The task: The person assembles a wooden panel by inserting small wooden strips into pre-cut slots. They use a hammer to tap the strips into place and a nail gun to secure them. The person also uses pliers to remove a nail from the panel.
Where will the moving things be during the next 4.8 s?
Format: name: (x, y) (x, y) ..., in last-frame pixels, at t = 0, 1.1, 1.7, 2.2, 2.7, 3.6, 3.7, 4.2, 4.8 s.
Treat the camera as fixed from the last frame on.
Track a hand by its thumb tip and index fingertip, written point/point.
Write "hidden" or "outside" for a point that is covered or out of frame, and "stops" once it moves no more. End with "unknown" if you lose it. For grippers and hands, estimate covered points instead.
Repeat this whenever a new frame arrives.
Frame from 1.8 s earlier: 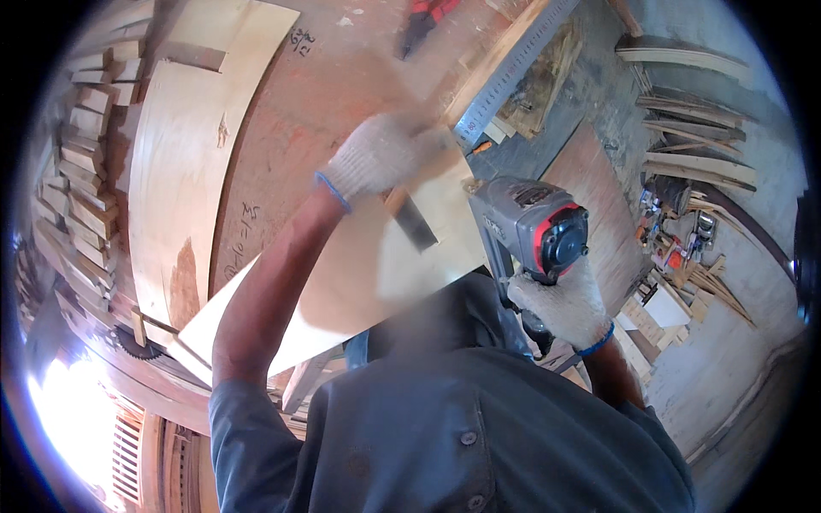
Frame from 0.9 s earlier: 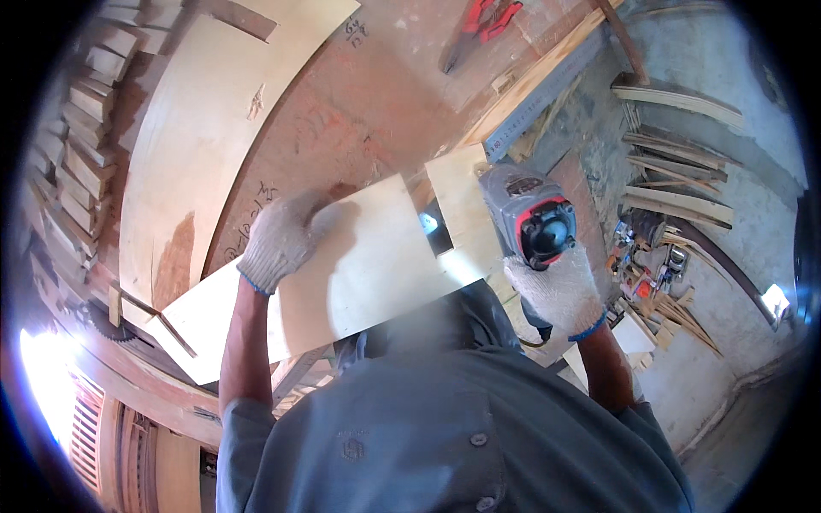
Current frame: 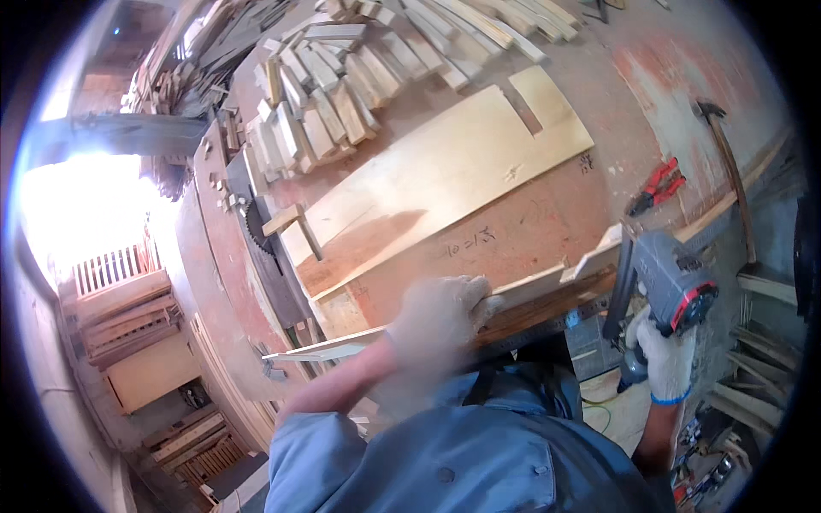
grey and red pneumatic nail gun: (661, 285) (657, 290) (635, 292) (644, 287) (647, 284) (652, 279) stops
slotted plywood panel: (481, 305) (486, 300) (506, 293) (506, 289) (502, 291) (506, 290) (506, 291) (503, 291) (494, 293)
short wooden strip: hidden (457, 183) (584, 233) (582, 227) (589, 229) (589, 225) (589, 225) (588, 223) (584, 220)
left hand: (489, 301)/(470, 301) (411, 164)/(427, 159) (582, 250)/(587, 221) (585, 244)/(585, 218) (584, 250)/(588, 227) (580, 246)/(590, 227) (578, 246)/(589, 223) (582, 236)/(586, 217) (589, 239)/(580, 225)
right hand: (636, 322)/(640, 315) (629, 327)/(630, 318) (654, 310)/(628, 299) (613, 335)/(631, 301) (610, 325)/(623, 305) (614, 316)/(621, 300) (609, 322)/(617, 306) (621, 313)/(626, 299) (620, 310)/(627, 297)

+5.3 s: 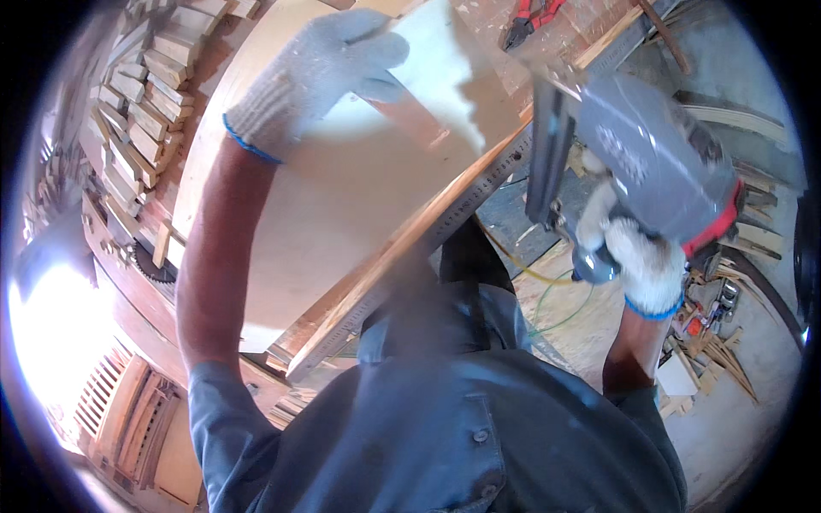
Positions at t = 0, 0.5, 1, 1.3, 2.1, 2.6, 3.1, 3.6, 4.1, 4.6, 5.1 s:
grey and red pneumatic nail gun: (635, 160) (602, 228) (602, 216) (601, 211) (613, 232) (617, 229) (581, 219) (582, 216) (587, 222) (607, 216) (585, 208)
slotted plywood panel: (346, 199) (362, 201) (360, 209) (363, 214) (380, 219) (387, 214) (390, 218) (388, 218) (399, 214) (392, 220) (393, 219)
short wooden strip: (428, 77) (434, 89) (440, 101) hidden hidden hidden (487, 113) (487, 118) (503, 120) hidden hidden
left hand: (396, 54)/(394, 55) (419, 79)/(423, 64) (438, 53)/(448, 60) (438, 54)/(439, 64) (470, 79)/(465, 97) (468, 79)/(467, 97) (464, 98)/(476, 89) (480, 80)/(475, 89) (500, 86)/(503, 94) (491, 84)/(484, 81) (495, 84)/(490, 84)
right hand: (597, 214)/(590, 182) (572, 278)/(574, 261) (588, 268)/(579, 230) (589, 257)/(580, 217) (601, 285)/(592, 265) (588, 282)/(593, 267) (558, 272)/(570, 245) (570, 275)/(573, 258) (569, 274)/(581, 248) (585, 277)/(593, 258) (565, 259)/(570, 238)

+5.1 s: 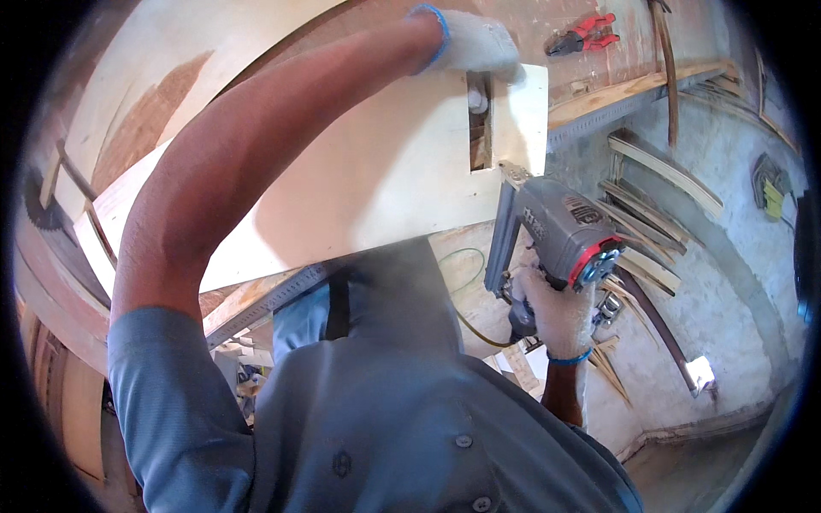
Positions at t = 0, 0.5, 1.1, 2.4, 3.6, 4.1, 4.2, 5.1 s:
grey and red pneumatic nail gun: (559, 233) (555, 238) (553, 239) (559, 199) (564, 209) (561, 208) (561, 207) (548, 231)
slotted plywood panel: (336, 180) (328, 178) (324, 196) (305, 181) (336, 208) stops
short wooden strip: hidden hidden hidden hidden hidden hidden (106, 37) (354, 62)
left hand: (517, 80)/(500, 72) (517, 88)/(490, 89) (511, 134)/(483, 127) (405, 125)/(368, 115) outside/(128, 5) (84, 70)/(96, 67) (85, 90)/(93, 86) (298, 18)/(306, 14)
right hand: (526, 274)/(535, 255) (521, 273)/(526, 252) (527, 278)/(530, 260) (531, 238)/(527, 239) (545, 237)/(547, 238) (539, 238)/(542, 233) (541, 236)/(545, 224) (522, 256)/(530, 241)

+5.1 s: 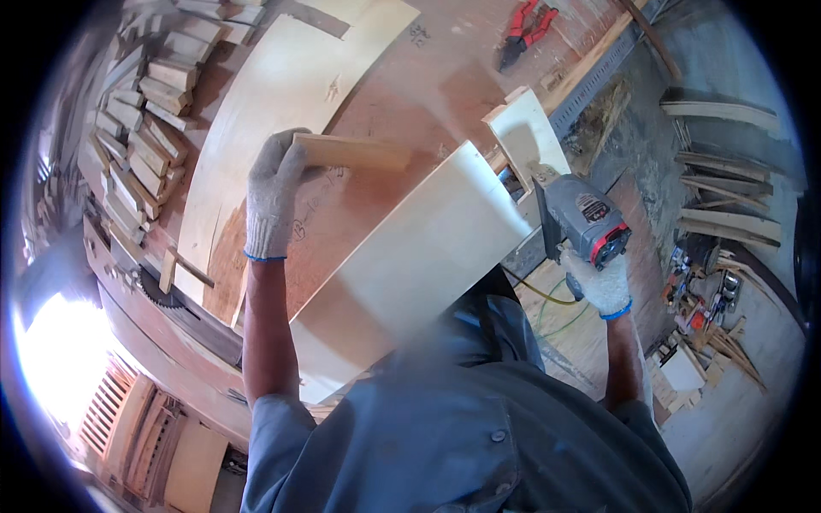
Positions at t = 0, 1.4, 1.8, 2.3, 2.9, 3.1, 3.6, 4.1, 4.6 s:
grey and red pneumatic nail gun: (580, 221) (589, 250) (590, 263) (565, 249) (562, 235) (563, 241) (544, 288) (540, 279) (540, 234)
slotted plywood panel: (417, 263) (398, 258) (404, 258) (402, 260) (413, 266) (416, 267) (415, 268) (418, 262) (423, 267)
short wooden strip: (349, 153) (482, 169) (481, 170) (477, 173) (475, 172) (475, 171) (477, 173) (477, 171) hidden
left hand: (296, 143)/(304, 133) (463, 162)/(465, 143) (461, 161)/(464, 144) (451, 160)/(454, 145) (460, 160)/(454, 150) (457, 160)/(452, 149) (458, 161)/(456, 154) (456, 159)/(448, 153) (462, 154)/(443, 165)
right hand: (561, 254)/(568, 237) (564, 289)/(573, 262) (563, 303)/(574, 275) (547, 296)/(559, 264) (549, 283)/(554, 260) (550, 290)/(555, 265) (523, 338)/(529, 309) (520, 331)/(537, 299) (513, 288)/(526, 259)

